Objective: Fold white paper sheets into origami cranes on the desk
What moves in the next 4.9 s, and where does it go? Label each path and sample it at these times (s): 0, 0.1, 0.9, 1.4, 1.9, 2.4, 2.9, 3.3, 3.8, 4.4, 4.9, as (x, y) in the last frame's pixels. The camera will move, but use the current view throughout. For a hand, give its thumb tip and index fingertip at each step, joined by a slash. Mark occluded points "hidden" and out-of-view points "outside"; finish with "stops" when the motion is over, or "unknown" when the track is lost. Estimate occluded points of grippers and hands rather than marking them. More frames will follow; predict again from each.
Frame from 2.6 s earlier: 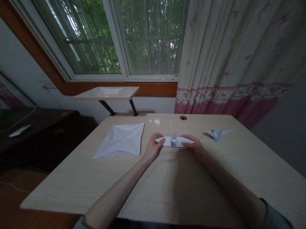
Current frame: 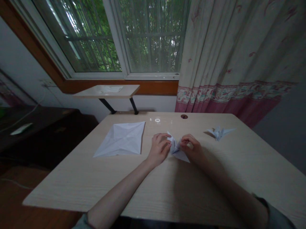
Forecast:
white origami crane: (175, 149) (175, 149) (177, 148) (176, 148) (175, 150) (175, 153) (176, 151) (178, 151) (201, 146) (219, 142) (219, 142)
left hand: (170, 144)/(172, 145) (171, 145)/(172, 145) (171, 147)/(174, 147) (171, 146)/(173, 146) (169, 144)/(174, 142) (169, 142)/(171, 141) (169, 143)/(169, 144) (170, 143)/(170, 144) (190, 142)/(187, 143) (205, 145)/(206, 144) (203, 141)/(203, 140)
right hand: (182, 143)/(183, 145) (180, 144)/(183, 145) (184, 140)/(185, 139) (180, 143)/(181, 143) (179, 144)/(181, 149) (179, 146)/(178, 148) (180, 153)/(177, 140) (187, 153)/(185, 144) (213, 142)/(212, 138) unknown

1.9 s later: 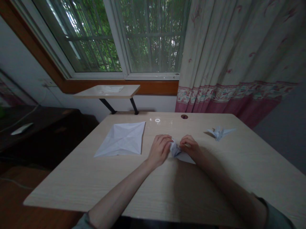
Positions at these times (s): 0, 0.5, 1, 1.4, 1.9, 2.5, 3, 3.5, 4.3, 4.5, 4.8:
white origami crane: (175, 150) (175, 153) (176, 151) (178, 151) (201, 146) (219, 143) (219, 142) (220, 142) (222, 144) stops
left hand: (169, 144)/(174, 142) (169, 142)/(171, 141) (169, 143)/(170, 144) (171, 143)/(170, 144) (190, 142)/(187, 143) (205, 145)/(206, 144) (203, 141)/(204, 140) (204, 139)/(203, 136) (154, 129)/(154, 127) (130, 132)/(131, 130) (114, 138)/(114, 133)
right hand: (179, 144)/(181, 149) (179, 146)/(178, 148) (181, 153)/(177, 140) (187, 153)/(185, 145) (213, 142)/(212, 138) unknown

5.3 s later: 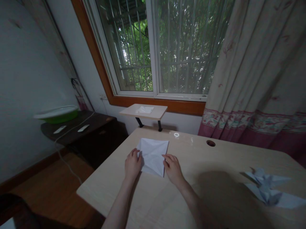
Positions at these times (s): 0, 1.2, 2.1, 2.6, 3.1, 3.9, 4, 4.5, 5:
creased white paper sheet: (151, 156) (191, 176) (193, 176) (193, 177) (192, 175) (194, 180) (194, 181) (195, 189) (194, 192)
left hand: (140, 155)/(140, 151) (173, 163)/(170, 162) (177, 167)/(171, 156) unknown
right hand: (166, 161)/(161, 156) (213, 177)/(213, 176) (216, 174)/(215, 170) (214, 177)/(214, 168) (215, 179)/(212, 170) (244, 174)/(219, 168) (246, 175)/(220, 171) (237, 176)/(223, 191) (205, 186)/(202, 185)

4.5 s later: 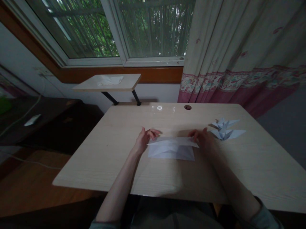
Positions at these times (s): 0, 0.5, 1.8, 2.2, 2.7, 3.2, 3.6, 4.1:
creased white paper sheet: (172, 147) (172, 149) (173, 140) (173, 136) stops
left hand: (144, 126)/(154, 141) (164, 141)/(165, 141) (171, 140)/(173, 132) (172, 136)/(173, 129) (171, 137)/(172, 128) (171, 137)/(170, 127) (171, 137)/(170, 128) (171, 136)/(166, 127)
right hand: (205, 128)/(195, 141) (182, 142)/(179, 142) (176, 140)/(173, 130) (176, 137)/(174, 128) (175, 139)/(175, 129) (176, 139)/(177, 129) (177, 140)/(179, 130) (177, 139)/(182, 128)

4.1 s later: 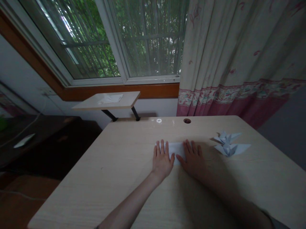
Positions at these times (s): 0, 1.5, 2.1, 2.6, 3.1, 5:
creased white paper sheet: (175, 153) (176, 153) (177, 152) (178, 156) (178, 160) (175, 149)
left hand: (172, 153)/(167, 142) (173, 163)/(176, 155) (172, 154)/(175, 151) (167, 153)/(171, 147) (166, 153)/(169, 149) (173, 155)/(172, 145)
right hand: (180, 156)/(183, 143) (180, 159)/(177, 150) (186, 153)/(180, 150) (189, 152)/(184, 150) (189, 153)/(185, 148) (187, 152)/(186, 144)

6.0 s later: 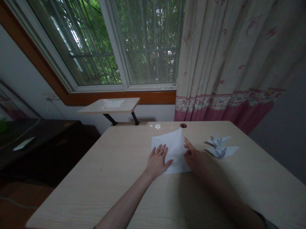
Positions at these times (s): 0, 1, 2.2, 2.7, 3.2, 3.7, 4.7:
creased white paper sheet: (173, 152) (171, 156) (167, 162) (167, 163) (166, 163) (167, 164) (168, 168)
left hand: (172, 160)/(169, 148) (168, 157)/(170, 149) (154, 144)/(154, 138) (157, 147)/(159, 141) (160, 150)/(165, 146) (161, 151)/(167, 146) (167, 155)/(169, 148)

